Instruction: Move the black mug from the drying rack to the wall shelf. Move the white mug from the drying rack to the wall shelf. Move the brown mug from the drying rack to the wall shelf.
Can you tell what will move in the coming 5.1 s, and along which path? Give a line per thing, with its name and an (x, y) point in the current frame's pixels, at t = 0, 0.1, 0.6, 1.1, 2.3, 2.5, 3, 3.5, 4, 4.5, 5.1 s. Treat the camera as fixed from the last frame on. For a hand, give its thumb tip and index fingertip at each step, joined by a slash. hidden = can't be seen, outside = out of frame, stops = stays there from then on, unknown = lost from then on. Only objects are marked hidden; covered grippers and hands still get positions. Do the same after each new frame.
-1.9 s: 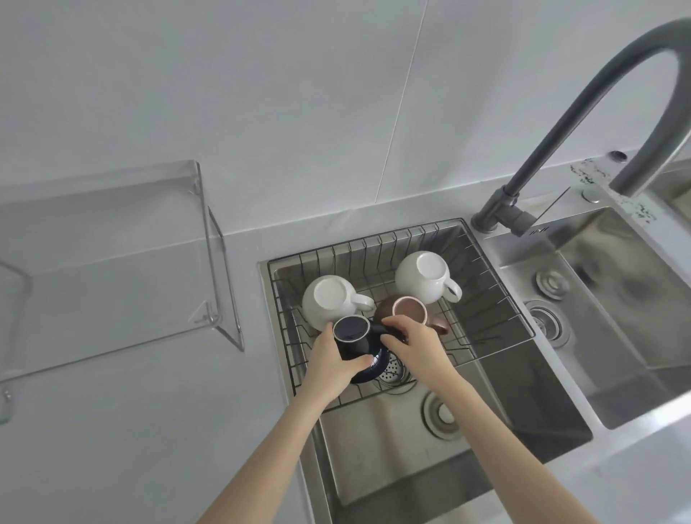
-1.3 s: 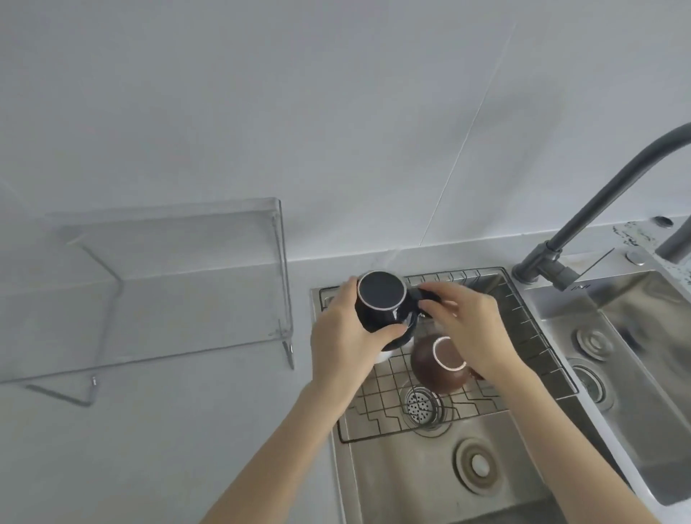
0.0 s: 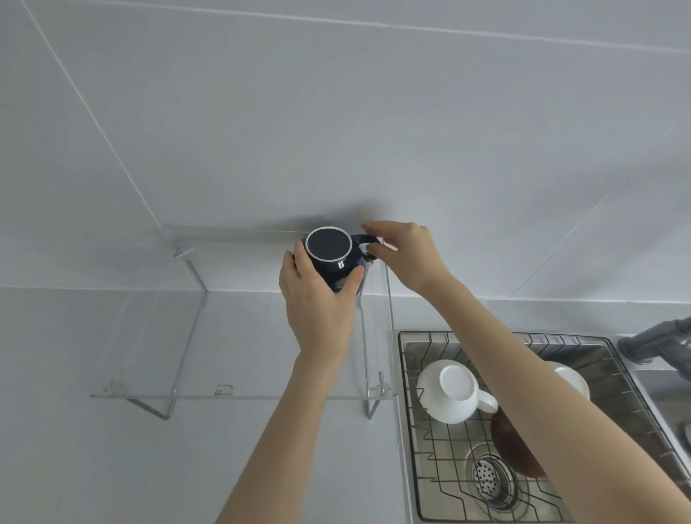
white mug: (448, 391) (448, 391) (448, 391) (459, 388) (338, 339) (339, 337) (334, 342) stops
brown mug: (518, 443) (518, 443) (518, 443) (518, 443) (518, 443) (518, 443) (518, 443) (542, 443) (536, 434) (515, 336) (178, 281)
left hand: (358, 267)/(301, 240) (365, 262)/(304, 234) (494, 411)/(460, 371) (474, 405)/(453, 374) (354, 351)/(317, 296) (355, 350)/(316, 295) (496, 392)/(485, 346) (554, 472)/(525, 414) (549, 445)/(521, 401) (522, 374)/(462, 286) (208, 300)/(153, 253)
right hand: (372, 245)/(361, 227) (395, 242)/(389, 216) (493, 395)/(485, 376) (489, 400)/(484, 390) (363, 365)/(364, 358) (365, 364)/(366, 355) (543, 372)/(531, 353) (581, 468)/(576, 445) (573, 453)/(566, 440) (564, 339)/(570, 332) (250, 262)/(233, 252)

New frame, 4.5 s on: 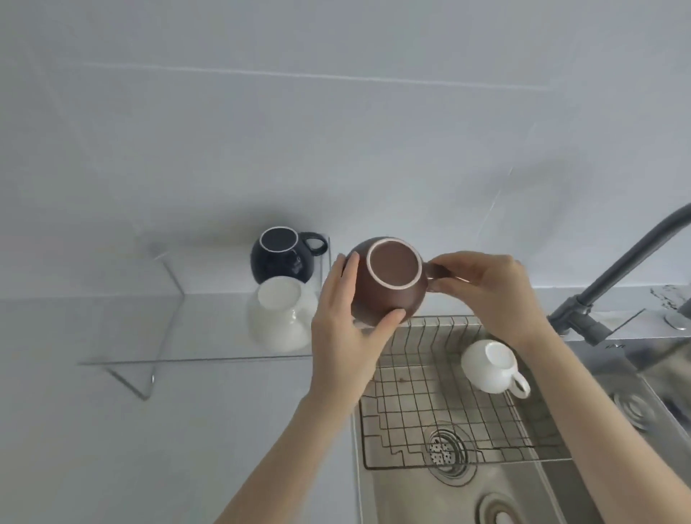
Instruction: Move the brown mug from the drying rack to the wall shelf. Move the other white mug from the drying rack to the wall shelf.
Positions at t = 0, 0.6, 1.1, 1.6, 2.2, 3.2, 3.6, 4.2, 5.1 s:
brown mug: (387, 281) (157, 264) (162, 260) stops
white mug: (489, 365) (489, 365) (489, 365) (489, 365) (489, 365) (486, 362) (473, 324) (242, 264) (141, 319)
left hand: (399, 312)/(354, 252) (169, 278)/(125, 244) (167, 268)/(129, 246) (171, 270)/(131, 248) (375, 288)/(362, 258) (491, 381)/(467, 347) (475, 345)/(452, 298) (242, 300)/(196, 242) (122, 349)/(94, 315)
right hand: (432, 287)/(425, 277) (205, 250)/(191, 244) (202, 246)/(192, 238) (202, 248)/(192, 236) (419, 242)/(410, 233) (512, 377)/(512, 378) (497, 339)/(498, 335) (266, 285)/(264, 280) (143, 329)/(147, 324)

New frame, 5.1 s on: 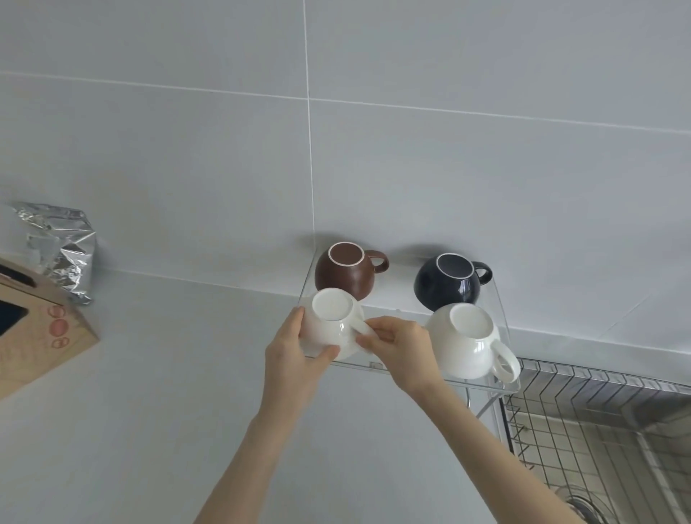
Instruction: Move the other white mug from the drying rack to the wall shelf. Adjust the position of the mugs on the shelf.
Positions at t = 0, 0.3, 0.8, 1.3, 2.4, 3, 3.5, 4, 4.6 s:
white mug: (463, 340) (463, 340) (463, 340) (463, 340) (453, 342) (450, 347) stops
left hand: (335, 348)/(313, 314) (310, 295)/(306, 284) (301, 302)/(322, 303) (371, 313)/(363, 285) (449, 328)/(433, 321) (428, 276)/(423, 275) (422, 266)/(428, 269) (427, 266)/(427, 266) (329, 239)/(329, 257)
right hand: (357, 334)/(355, 330) (398, 332)/(390, 316) (399, 323)/(384, 313) (452, 331)/(447, 304) (544, 352)/(515, 336) (541, 274)/(509, 267) (531, 275)/(495, 270) (514, 274)/(504, 266) (391, 235)/(372, 249)

